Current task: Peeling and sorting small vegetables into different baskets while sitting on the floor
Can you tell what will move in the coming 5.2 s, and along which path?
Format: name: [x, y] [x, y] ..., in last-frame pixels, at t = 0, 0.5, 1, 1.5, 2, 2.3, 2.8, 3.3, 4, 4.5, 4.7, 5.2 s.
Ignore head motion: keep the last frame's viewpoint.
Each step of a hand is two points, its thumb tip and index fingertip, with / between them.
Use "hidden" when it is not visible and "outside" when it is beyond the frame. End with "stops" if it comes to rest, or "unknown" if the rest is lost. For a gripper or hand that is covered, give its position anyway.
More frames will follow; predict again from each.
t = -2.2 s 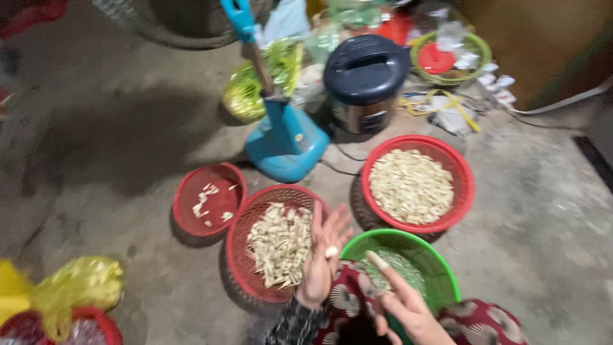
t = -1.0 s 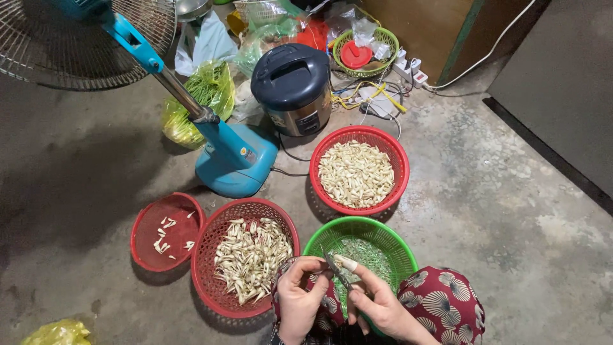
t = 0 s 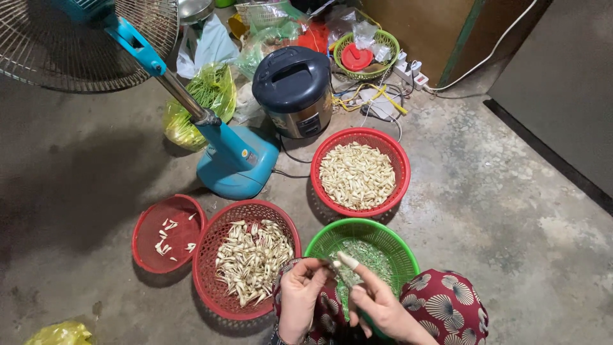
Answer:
green-handled knife: [349, 287] [342, 292] [354, 285] [353, 282] [364, 283] [350, 286] [351, 286] [344, 285] [341, 286] [343, 286] [352, 286] [349, 286]
right hand: [352, 291]/[343, 255] [347, 296]/[351, 246] [353, 290]/[353, 246] [357, 286]/[348, 257] [362, 279]/[357, 248] [352, 290]/[352, 246] [354, 288]/[350, 249] [350, 295]/[341, 255] [346, 293]/[349, 248] [346, 293]/[349, 248] [353, 284]/[348, 248] [351, 290]/[355, 246]

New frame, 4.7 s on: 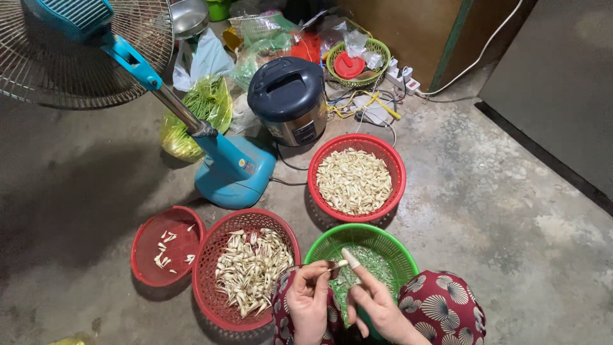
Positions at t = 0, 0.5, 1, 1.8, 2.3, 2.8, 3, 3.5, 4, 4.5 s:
green-handled knife: [351, 290] [348, 290] [361, 285] [345, 287] [343, 291] [344, 289] [345, 289] [351, 286] [369, 289] [352, 290]
left hand: [329, 277]/[327, 272] [329, 279]/[326, 272] [325, 277]/[322, 272] [328, 281]/[323, 274] [328, 283]/[323, 273] [327, 282]/[322, 273] [327, 281]/[324, 272] [327, 276]/[323, 270] [321, 274]/[318, 267] [329, 271]/[328, 259]
right hand: [352, 288]/[346, 252] [350, 294]/[352, 250] [359, 284]/[353, 253] [350, 297]/[337, 263] [347, 298]/[347, 255] [348, 298]/[348, 255] [350, 300]/[347, 256] [352, 294]/[340, 266] [365, 278]/[360, 245] [356, 284]/[341, 261]

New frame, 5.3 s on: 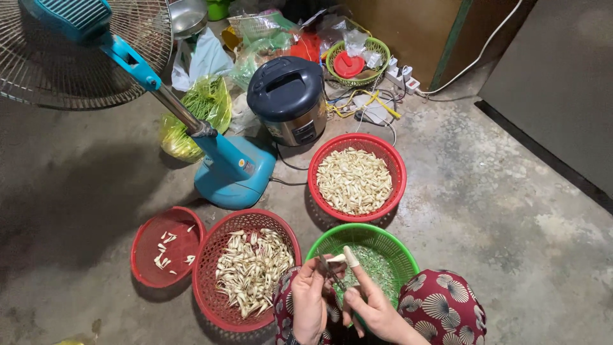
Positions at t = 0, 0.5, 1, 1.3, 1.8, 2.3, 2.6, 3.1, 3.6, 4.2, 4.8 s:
green-handled knife: [342, 288] [347, 290] [343, 289] [347, 289] [367, 279] [351, 290] [350, 287] [380, 285] [391, 268] [350, 280] [346, 297]
handful of white scallion bulbs: hidden hidden hidden hidden hidden hidden hidden hidden [249, 252] [306, 259] [324, 266]
left hand: [324, 268]/[330, 257] [327, 271]/[326, 262] [329, 277]/[323, 266] [329, 275]/[325, 265] [324, 272]/[323, 265] [329, 268]/[327, 256] [332, 276]/[339, 258] [281, 255]/[280, 252] [258, 252]/[253, 252] [312, 267]/[312, 252] [319, 264]/[331, 252]
right hand: [345, 294]/[349, 250] [350, 292]/[353, 250] [348, 294]/[352, 251] [350, 294]/[353, 250] [364, 277]/[361, 247] [352, 288]/[343, 259] [352, 294]/[345, 259] [379, 276]/[375, 252] [392, 274]/[389, 246] [346, 281]/[337, 245] [352, 304]/[341, 266]

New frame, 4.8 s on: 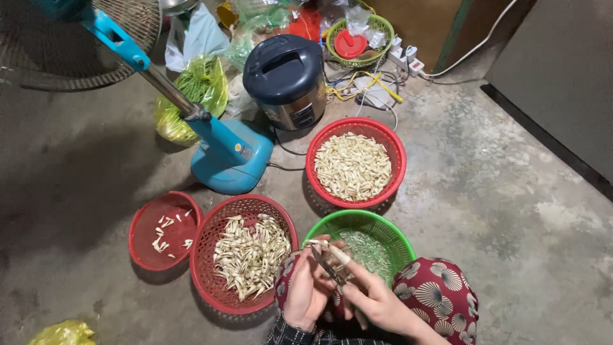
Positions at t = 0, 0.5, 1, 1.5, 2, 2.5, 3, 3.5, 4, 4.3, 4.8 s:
green-handled knife: [340, 282] [375, 275] [363, 280] [350, 286] [349, 284] [348, 284] [348, 284] [364, 287] [351, 278] [350, 278] [352, 284]
handful of white scallion bulbs: [319, 251] [305, 262] [326, 263] [323, 269] [318, 272] stops
left hand: [314, 249]/[326, 237] [301, 250]/[313, 247] [341, 263]/[341, 255] [325, 279]/[336, 264] [327, 279]/[333, 270] [328, 281]/[336, 269] [331, 283]/[340, 274] [336, 278]/[337, 270] [331, 274]/[333, 272] [331, 275]/[330, 277] [328, 273]/[327, 275]
right hand: [345, 289]/[337, 252] [373, 262]/[356, 240] [362, 263]/[338, 252] [353, 290]/[337, 258] [354, 289]/[338, 261] [355, 290]/[338, 264] [355, 289]/[340, 267] [361, 271]/[347, 247] [352, 282]/[349, 243] [350, 282]/[347, 244] [352, 287]/[351, 243]

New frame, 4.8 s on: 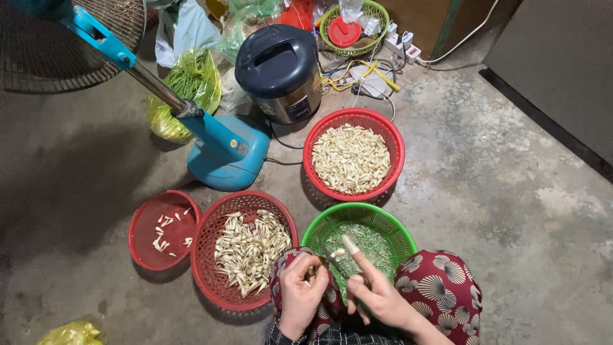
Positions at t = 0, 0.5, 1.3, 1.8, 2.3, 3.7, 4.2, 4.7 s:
green-handled knife: [349, 281] [348, 276] [350, 284] [353, 283] [365, 285] [349, 278] [348, 281] [366, 266]
handful of white scallion bulbs: [316, 271] [317, 272] [319, 268] [319, 271] [321, 268] [323, 267] [318, 269] [188, 243]
left hand: [324, 270]/[323, 273] [324, 272]/[326, 269] [324, 265]/[324, 259] [324, 261]/[323, 251] [317, 252]/[329, 248] [328, 265]/[336, 256] [321, 273]/[326, 263] [190, 240]/[194, 231]
right hand: [349, 284]/[347, 239] [351, 281]/[342, 245] [351, 284]/[342, 245] [351, 280]/[336, 252] [359, 269]/[347, 241] [351, 278]/[340, 245] [350, 284]/[338, 256] [368, 263]/[360, 243]

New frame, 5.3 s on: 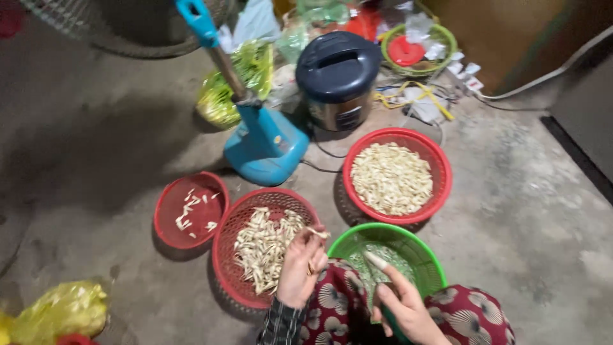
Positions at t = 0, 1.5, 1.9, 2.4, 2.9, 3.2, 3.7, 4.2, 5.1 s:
green-handled knife: [377, 290] [382, 299] [388, 302] [386, 297] [399, 304] [383, 296] stops
handful of white scallion bulbs: [315, 246] [347, 280] [354, 282] [354, 272] [357, 273] [354, 275] [362, 272] stops
left hand: [315, 238]/[321, 230] [360, 283]/[360, 271] [368, 288]/[369, 280] [352, 276]/[354, 264] [359, 278]/[360, 268] [355, 276]/[353, 265] [358, 274]/[365, 261] [361, 277]/[359, 265] [362, 282]/[358, 271]
right hand: [379, 290]/[370, 256] [386, 307]/[375, 271] [391, 297]/[378, 271] [389, 303]/[382, 262] [398, 294]/[389, 258] [387, 303]/[380, 262] [384, 304]/[392, 255] stops

